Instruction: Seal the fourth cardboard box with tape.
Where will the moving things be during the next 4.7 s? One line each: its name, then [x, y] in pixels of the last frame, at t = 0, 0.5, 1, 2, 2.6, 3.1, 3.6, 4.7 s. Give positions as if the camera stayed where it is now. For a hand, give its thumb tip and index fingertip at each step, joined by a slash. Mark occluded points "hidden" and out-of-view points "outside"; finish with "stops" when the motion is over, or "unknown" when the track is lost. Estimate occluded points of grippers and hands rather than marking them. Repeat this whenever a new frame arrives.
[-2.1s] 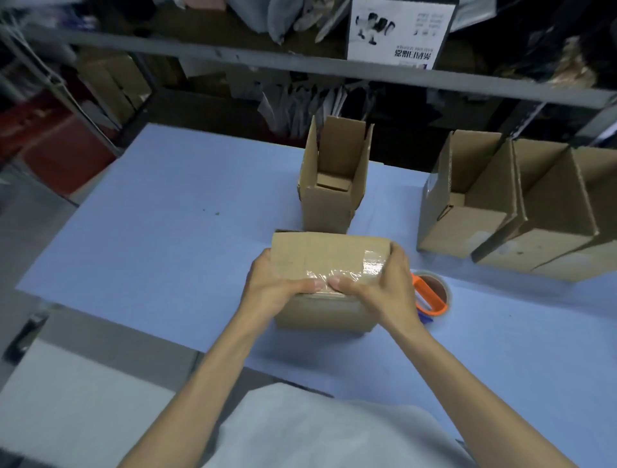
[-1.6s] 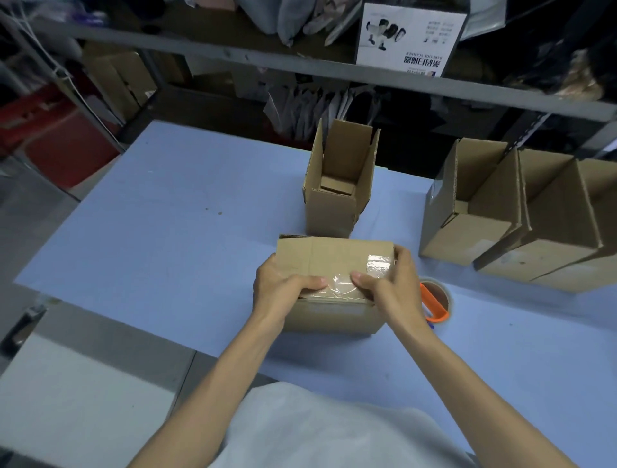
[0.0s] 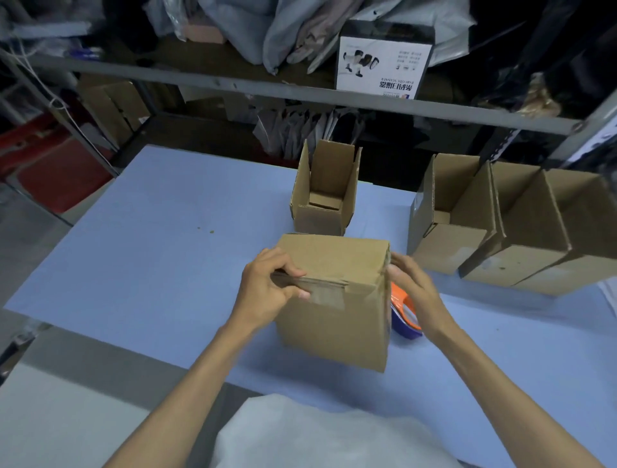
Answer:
brown cardboard box: [335, 299] [348, 287] [323, 286] [304, 297] [292, 321] [291, 314] stops
orange and blue tape dispenser: [405, 313] [405, 313] [405, 313] [405, 313] [405, 313] [405, 313] [402, 289] [381, 301]
left hand: [308, 297]/[296, 281] [325, 273]/[296, 277] [259, 288]/[268, 280] [253, 286]/[254, 271] [332, 285]/[339, 285] [343, 290]/[352, 263] [351, 294]/[347, 257] [332, 286]/[336, 293]
right hand: [382, 270]/[377, 251] [306, 322]/[333, 279] [350, 286]/[372, 253] [338, 307]/[367, 272] [330, 285]/[334, 295] [367, 306]/[374, 304] [399, 317]/[405, 303] [366, 333]/[377, 292]

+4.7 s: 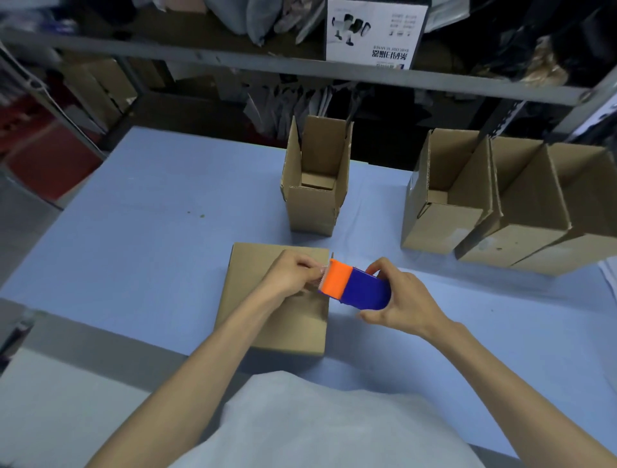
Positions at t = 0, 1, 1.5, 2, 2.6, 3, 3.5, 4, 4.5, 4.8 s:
orange and blue tape dispenser: [357, 287] [385, 305] [391, 314] [388, 312] [355, 315] [379, 326] [392, 301] [387, 293] [386, 305] [385, 299]
left hand: [321, 270]/[325, 277] [284, 283]/[289, 288] [306, 304]/[298, 307] [307, 302]/[274, 299] [317, 311]/[323, 301] [315, 305]/[324, 293] [325, 276]/[335, 269] [337, 272]/[341, 276] [298, 281]/[297, 290] [301, 279]/[301, 288]
right hand: [354, 317]/[366, 276] [388, 328]/[393, 292] [389, 332]/[384, 290] [388, 330]/[382, 288] [353, 325]/[360, 301] [367, 320]/[368, 309] [381, 325]/[384, 272] [380, 323]/[382, 259] [383, 332]/[380, 279] [381, 321]/[379, 274]

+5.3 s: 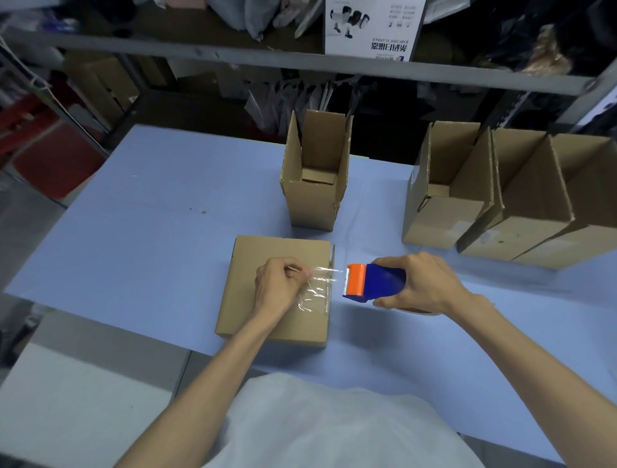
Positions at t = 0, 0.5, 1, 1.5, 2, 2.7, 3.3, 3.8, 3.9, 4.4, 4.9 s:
brown cardboard box: [276, 290] [276, 290] [275, 292] [274, 291] [274, 291] [308, 273] [307, 273] [307, 271] [308, 272] [311, 268] [313, 263]
orange and blue tape dispenser: [376, 282] [372, 280] [361, 283] [376, 271] [385, 277] [401, 284] stops
left hand: [308, 272]/[310, 275] [309, 272]/[290, 263] [324, 288]/[327, 277] [324, 285]/[334, 285] [337, 277]/[321, 246] [310, 267]/[271, 249] [302, 258]/[265, 243] [303, 253]/[298, 252] [299, 248]/[295, 252] [306, 268]/[299, 241] [268, 226]/[278, 227]
right hand: [371, 301]/[373, 257] [369, 299]/[370, 254] [360, 299]/[358, 262] [371, 293]/[379, 260] [368, 292]/[372, 264] [305, 272]/[365, 223] [336, 245]/[359, 216] [314, 257]/[316, 243] [315, 252]/[316, 244] [316, 264]/[323, 232] [335, 269]/[353, 222]

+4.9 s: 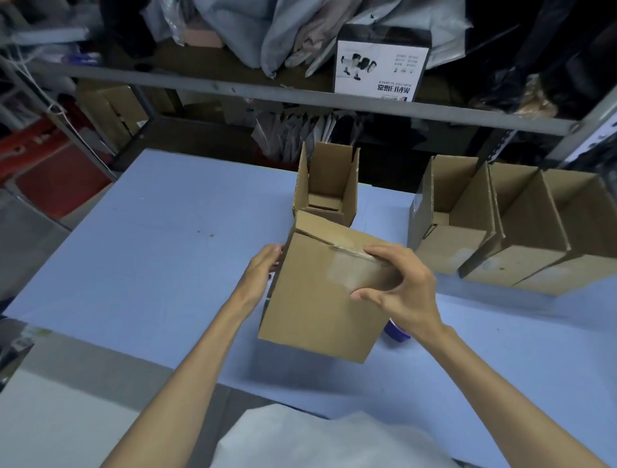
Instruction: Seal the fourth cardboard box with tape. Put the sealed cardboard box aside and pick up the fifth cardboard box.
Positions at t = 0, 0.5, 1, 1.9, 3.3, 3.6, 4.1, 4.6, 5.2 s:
brown cardboard box: [328, 289] [375, 275] [406, 220] [408, 202] [396, 204] stops
brown cardboard box: [326, 185] [326, 185] [326, 185] [326, 185] [300, 238] [300, 257] [287, 297] [288, 303] [280, 293]
left hand: [283, 252]/[292, 252] [344, 257]/[340, 253] [381, 193]/[380, 189] [391, 179]/[386, 170] [297, 208]/[285, 172] [283, 207]/[289, 195] [310, 234]/[317, 229] [324, 268]/[334, 271] [332, 280]/[327, 252]
right hand: [350, 295]/[367, 250] [421, 263]/[424, 240] [440, 225]/[446, 197] [440, 203]/[440, 186] [321, 209]/[329, 213] [330, 212]/[344, 213] [325, 240]/[335, 223] [332, 269]/[336, 278] [346, 300]/[350, 305]

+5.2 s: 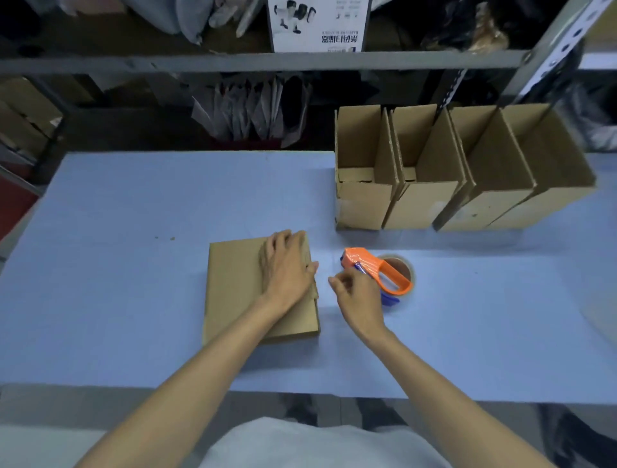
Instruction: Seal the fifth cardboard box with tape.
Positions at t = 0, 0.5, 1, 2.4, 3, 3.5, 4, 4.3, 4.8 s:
orange and blue tape dispenser: [379, 275] [374, 270] [381, 255] [356, 275] [374, 277] [366, 277] [348, 280] [350, 274] [357, 267]
left hand: [313, 263]/[302, 234] [317, 286]/[303, 242] [336, 253]/[346, 255] [293, 267]/[295, 269] [289, 264]/[279, 270] [293, 268]/[270, 274] [306, 281]/[306, 269] [307, 280]/[310, 269] [309, 270]/[320, 261]
right hand: [331, 280]/[337, 284] [369, 286]/[379, 268] [380, 283]/[390, 269] [363, 300]/[365, 272] [373, 293]/[374, 266] [364, 295]/[366, 263] [342, 294]/[354, 272] [338, 280]/[341, 268] [351, 285]/[361, 259]

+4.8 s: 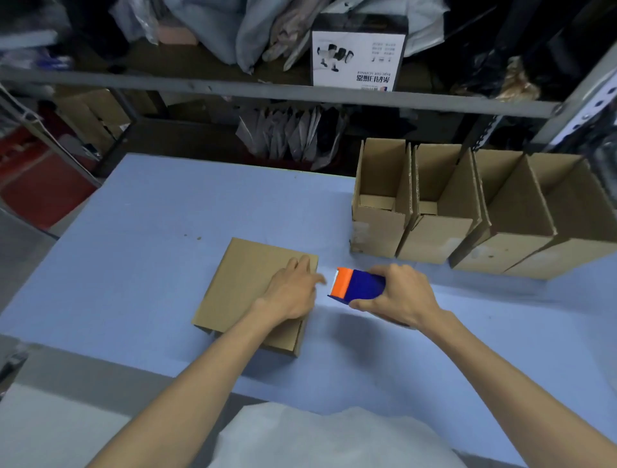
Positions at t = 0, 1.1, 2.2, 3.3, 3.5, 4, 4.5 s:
orange and blue tape dispenser: [361, 288] [364, 280] [350, 280] [355, 314] [355, 313] [351, 315] [347, 314]
left hand: [314, 284]/[326, 277] [328, 258]/[331, 268] [313, 269]/[313, 271] [290, 289]/[283, 294] [291, 292]/[286, 297] [293, 295]/[278, 297] [297, 307]/[291, 283]
right hand: [351, 303]/[366, 280] [354, 303]/[363, 261] [339, 298]/[345, 262] [348, 331]/[356, 301] [345, 329]/[355, 298] [341, 331]/[352, 298] [338, 330]/[347, 300]

